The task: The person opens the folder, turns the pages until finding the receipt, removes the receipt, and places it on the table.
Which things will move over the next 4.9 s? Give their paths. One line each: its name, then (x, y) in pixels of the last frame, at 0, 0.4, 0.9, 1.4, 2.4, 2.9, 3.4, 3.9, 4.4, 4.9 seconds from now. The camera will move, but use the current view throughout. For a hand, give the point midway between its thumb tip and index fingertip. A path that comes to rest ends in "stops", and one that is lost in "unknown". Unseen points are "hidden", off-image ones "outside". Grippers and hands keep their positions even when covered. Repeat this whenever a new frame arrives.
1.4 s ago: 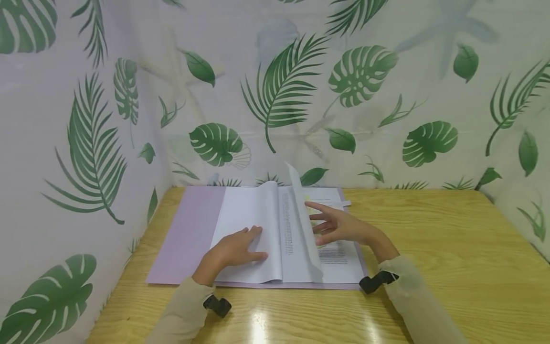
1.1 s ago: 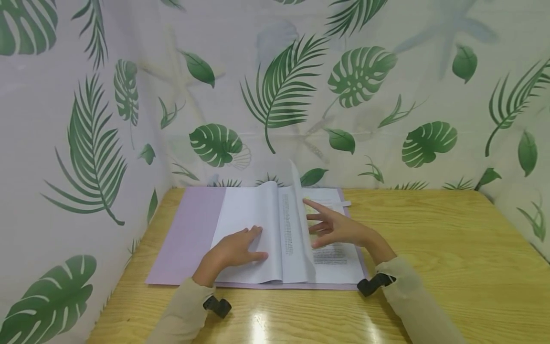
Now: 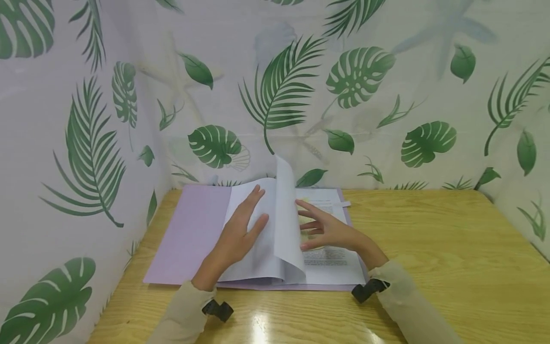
white printed page: (287, 221) (282, 220) (276, 222) (262, 224) (253, 228) (249, 231) (247, 233) stops
left hand: (276, 201) (287, 212) (287, 220) (287, 223) (287, 230) (284, 231) (281, 235) (278, 236) (277, 237) unknown
right hand: (304, 218) (303, 217) (302, 216) (299, 217) (305, 212) (316, 203) (316, 199) (308, 196) (303, 201) (303, 203)

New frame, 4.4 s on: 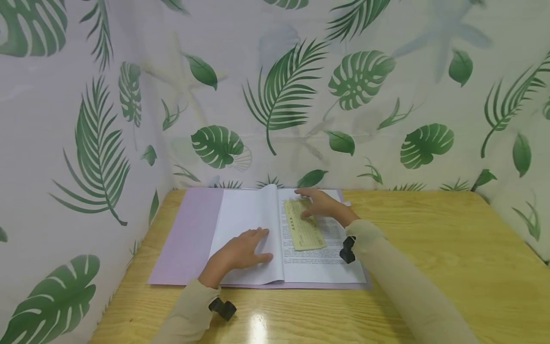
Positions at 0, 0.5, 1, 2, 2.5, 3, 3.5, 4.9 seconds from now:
yellow paper receipt: (304, 225) (304, 226) (301, 226) (300, 227) (300, 227) (301, 231) (305, 228) (353, 187)
right hand: (304, 201) (304, 204) (306, 204) (307, 206) (307, 206) (308, 206) (316, 198) (382, 179)

